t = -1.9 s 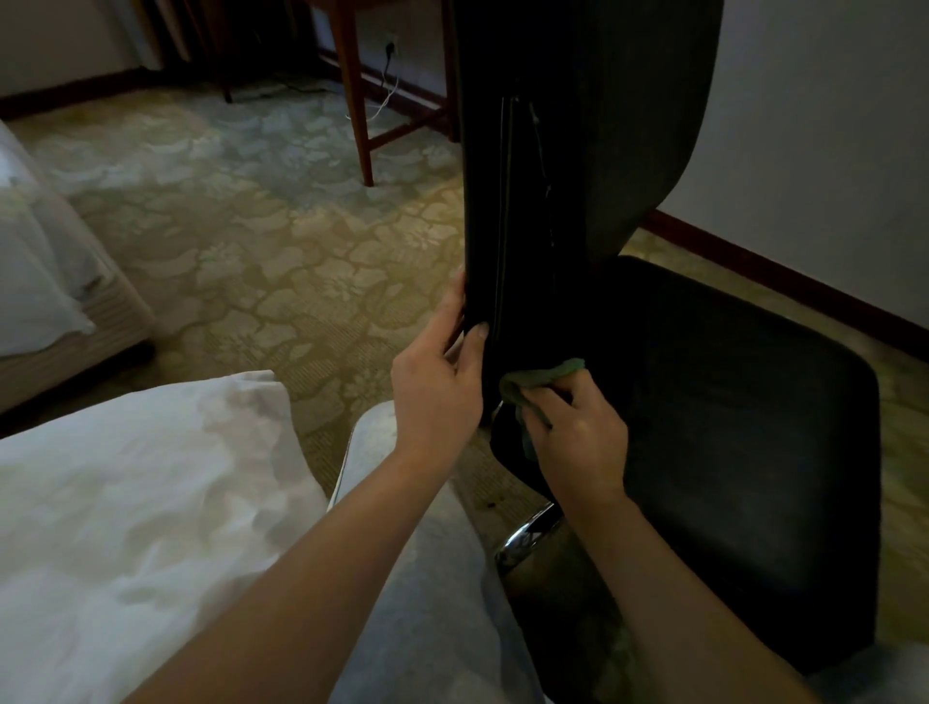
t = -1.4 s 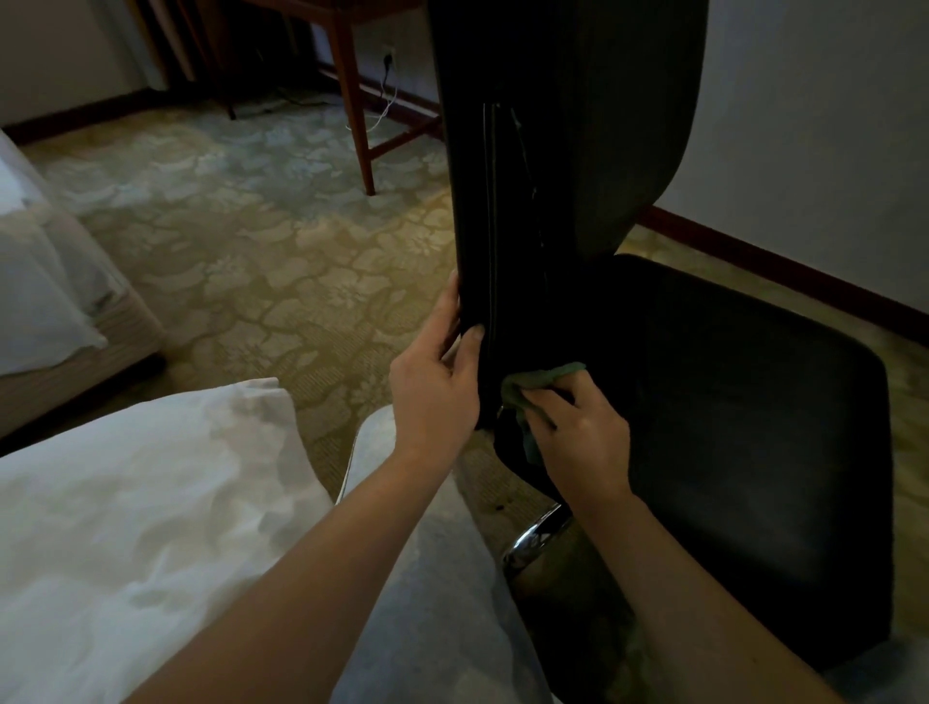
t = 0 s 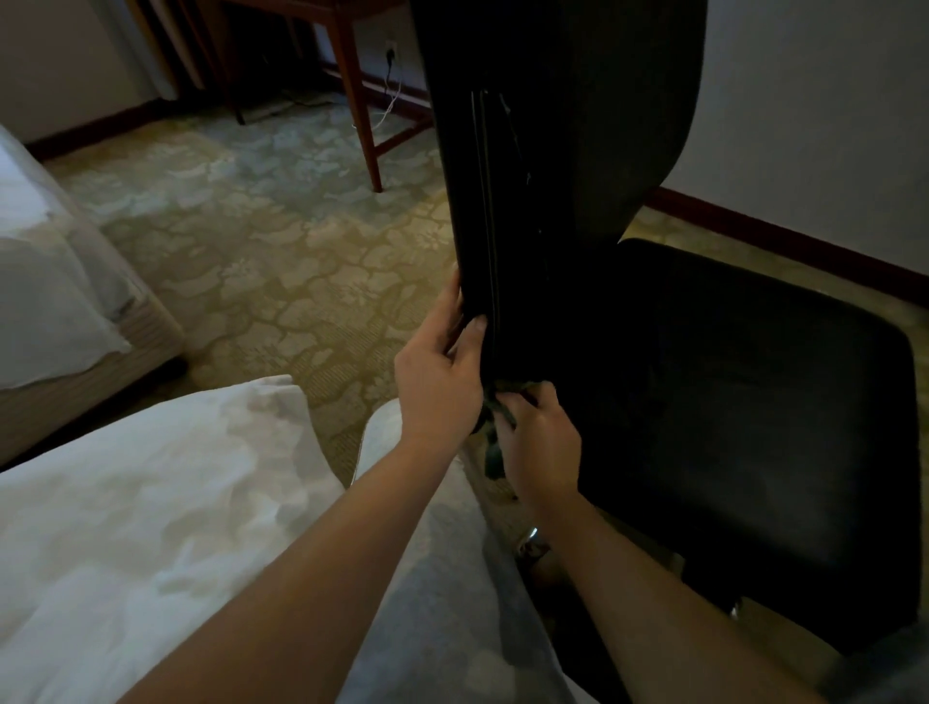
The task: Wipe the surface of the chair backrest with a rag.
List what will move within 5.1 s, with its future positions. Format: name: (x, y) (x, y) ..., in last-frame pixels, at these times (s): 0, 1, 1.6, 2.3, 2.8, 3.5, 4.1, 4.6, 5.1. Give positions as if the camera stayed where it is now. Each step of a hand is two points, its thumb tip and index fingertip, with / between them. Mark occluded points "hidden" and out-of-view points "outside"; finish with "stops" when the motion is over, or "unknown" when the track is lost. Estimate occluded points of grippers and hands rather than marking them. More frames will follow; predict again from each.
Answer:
green rag: (502, 414) (545, 331) (510, 43) (530, 154) (519, 158) (511, 91) (518, 142) (529, 298) (510, 213)
black leather swivel chair: (617, 283) (623, 276) (618, 179) (624, 221) (602, 215) (616, 226) (623, 218) (611, 213) (613, 218)
left hand: (473, 325)/(450, 269) (478, 280)/(464, 237) (414, 37)/outside (436, 50)/outside (431, 63)/outside (465, 203)/(420, 64) (435, 160)/(435, 74) (456, 178)/(433, 83) (462, 170)/(434, 88)
right hand: (497, 416)/(502, 401) (551, 346)/(553, 309) (513, 102)/(510, 28) (527, 210)/(520, 164) (490, 222)/(492, 186) (521, 143)/(504, 104) (519, 186)/(516, 128) (528, 324)/(528, 284) (497, 256)/(500, 220)

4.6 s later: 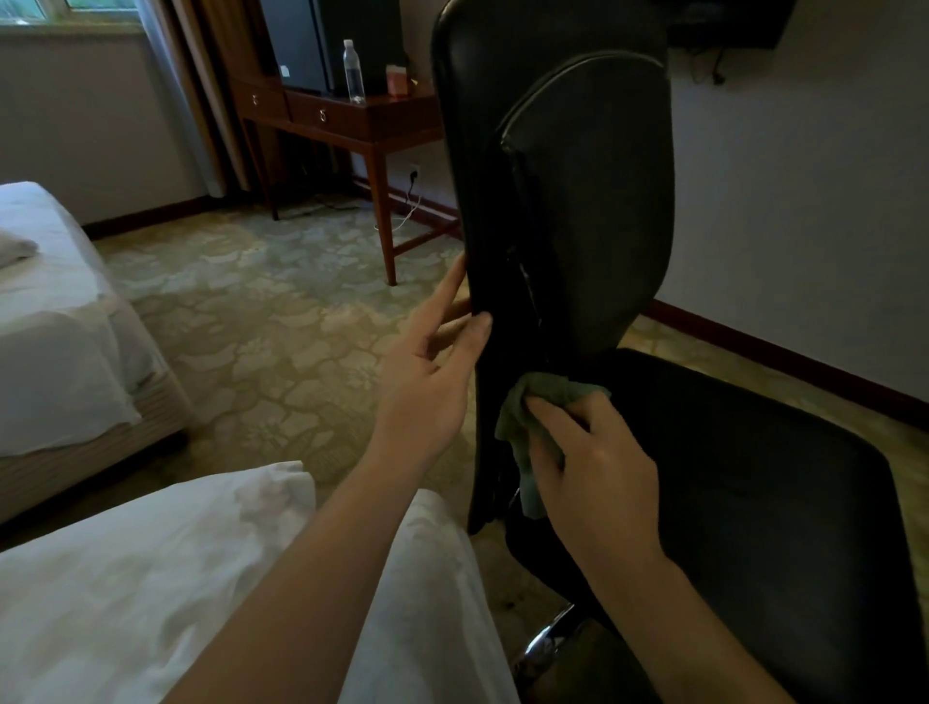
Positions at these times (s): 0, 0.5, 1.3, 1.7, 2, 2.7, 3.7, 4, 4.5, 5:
green rag: (534, 412) (520, 343) (519, 352) (527, 427) (532, 365) (526, 431) (514, 451) (514, 412) (507, 434) (514, 426)
left hand: (480, 318)/(468, 255) (485, 313)/(468, 257) (484, 318)/(464, 258) (485, 312)/(463, 256) (484, 316)/(460, 257) (485, 320)/(466, 261) (488, 331)/(476, 280) (487, 341)/(476, 303) (483, 365)/(478, 334) (486, 368)/(488, 357)
right hand: (533, 435)/(534, 399) (509, 377)/(512, 348) (511, 386)/(511, 347) (527, 446)/(527, 416) (529, 387)/(534, 347) (533, 462)/(533, 423) (520, 471)/(512, 433) (517, 439)/(520, 391) (505, 456)/(501, 418) (514, 449)/(519, 406)

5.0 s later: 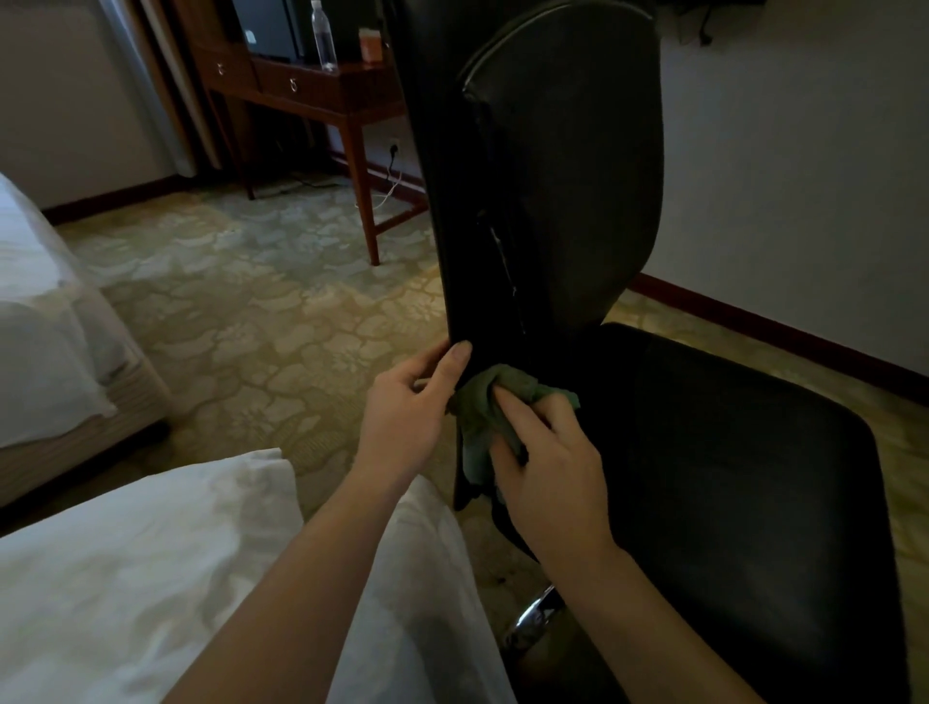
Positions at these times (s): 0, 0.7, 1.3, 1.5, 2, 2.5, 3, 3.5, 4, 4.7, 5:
green rag: (493, 406) (508, 473) (484, 443) (493, 479) (482, 413) (496, 461) (485, 465) (491, 442) (490, 496) (486, 454) (494, 492)
black leather swivel chair: (589, 331) (591, 339) (588, 346) (591, 347) (589, 350) (590, 358) (591, 358) stops
left hand: (462, 346)/(465, 335) (459, 352)/(469, 349) (462, 359)/(472, 361) (441, 363)/(467, 367) (467, 360)/(460, 333) (466, 377)/(457, 345) (466, 395)/(452, 345) (466, 397)/(454, 349) (463, 399)/(451, 355) (462, 428)/(452, 390) (465, 427)/(455, 394)
right hand: (494, 430)/(499, 385) (506, 504)/(508, 456) (488, 466)/(486, 428) (498, 504)/(495, 461) (477, 443)/(486, 396) (500, 492)/(507, 452) (491, 490)/(489, 463) (487, 464)/(494, 432) (496, 509)/(496, 479) (490, 471)/(490, 452) (497, 512)/(503, 482)

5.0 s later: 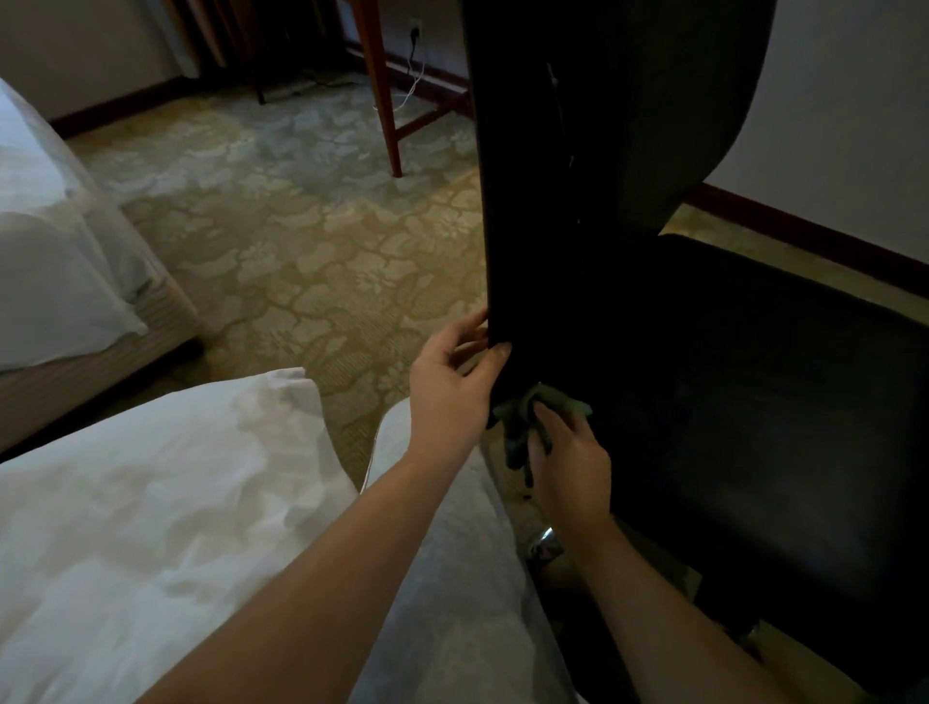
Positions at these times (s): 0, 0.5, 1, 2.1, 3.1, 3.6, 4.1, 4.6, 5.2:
green rag: (528, 417) (518, 405) (582, 387) outside outside outside outside outside outside
black leather swivel chair: (660, 273) (663, 273) (666, 265) outside outside outside outside outside outside
left hand: (500, 347)/(489, 310) (502, 344)/(491, 311) (505, 331)/(492, 298) outside outside outside outside outside outside
right hand: (531, 437)/(538, 407) (521, 426)/(523, 394) (593, 404)/(606, 361) outside outside outside outside outside outside

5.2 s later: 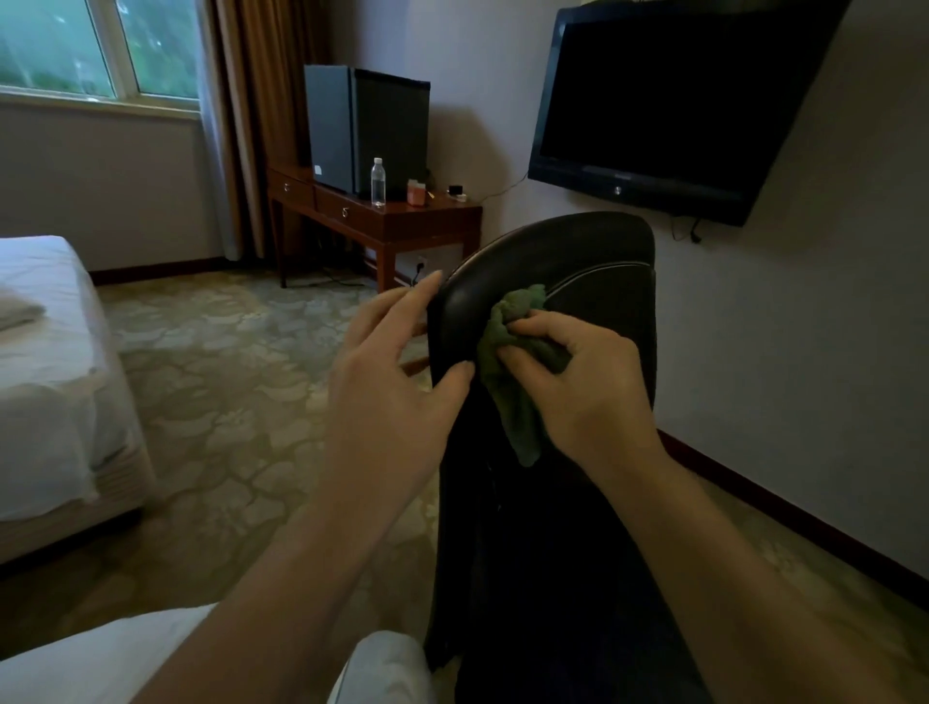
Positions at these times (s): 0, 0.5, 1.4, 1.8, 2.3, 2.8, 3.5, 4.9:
green rag: (514, 357) (541, 341) (525, 353) (544, 334) (541, 337) (544, 341) (566, 320) (564, 311)
black leather swivel chair: (555, 482) (553, 469) (555, 471) (549, 471) (549, 466) (553, 465) (554, 453) (554, 441)
left hand: (468, 365)/(443, 270) (465, 349)/(447, 252) (462, 355)/(454, 283) (488, 376)/(465, 322) (499, 371)/(483, 323) (494, 375)/(493, 323) (453, 351)/(441, 301) (525, 346)/(516, 299)
right hand: (505, 344)/(495, 316) (534, 307)/(525, 299) (520, 331)/(514, 325) (536, 297)/(533, 296) (538, 310)/(529, 304) (544, 323)/(539, 311) (560, 283)/(554, 274) (563, 278)/(557, 265)

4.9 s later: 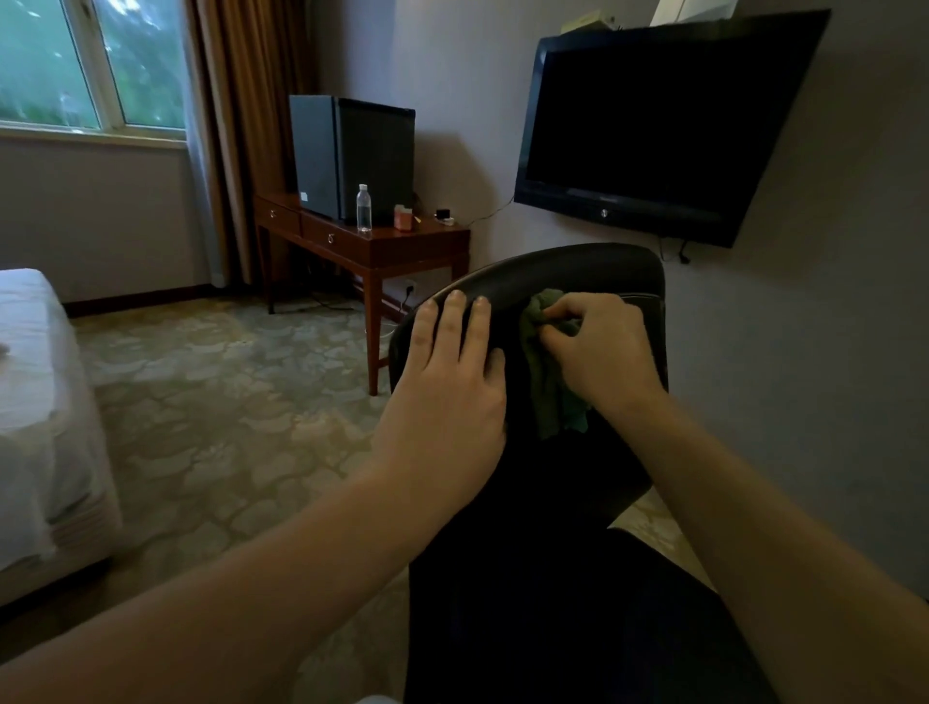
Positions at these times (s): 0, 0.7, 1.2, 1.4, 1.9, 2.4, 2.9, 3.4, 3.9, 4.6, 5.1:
green rag: (546, 356) (576, 329) (614, 316) (605, 306) (650, 294) (814, 332) (906, 378) outside outside outside outside
black leather swivel chair: (537, 511) (558, 482) (590, 462) (599, 457) (640, 437) (723, 458) (814, 495) outside outside outside outside
left hand: (502, 400)/(492, 346) (520, 390)/(523, 330) (558, 376)/(570, 307) (558, 378)/(570, 313) (595, 362)/(617, 297) (662, 349)/(692, 294) (746, 385)/(763, 309) outside outside outside outside
right hand: (543, 320)/(537, 305) (573, 305)/(566, 292) (613, 310)/(609, 296) (601, 298)/(593, 289) (641, 310)/(636, 292) (807, 341)/(806, 311) (916, 433)/(880, 395) outside outside outside outside

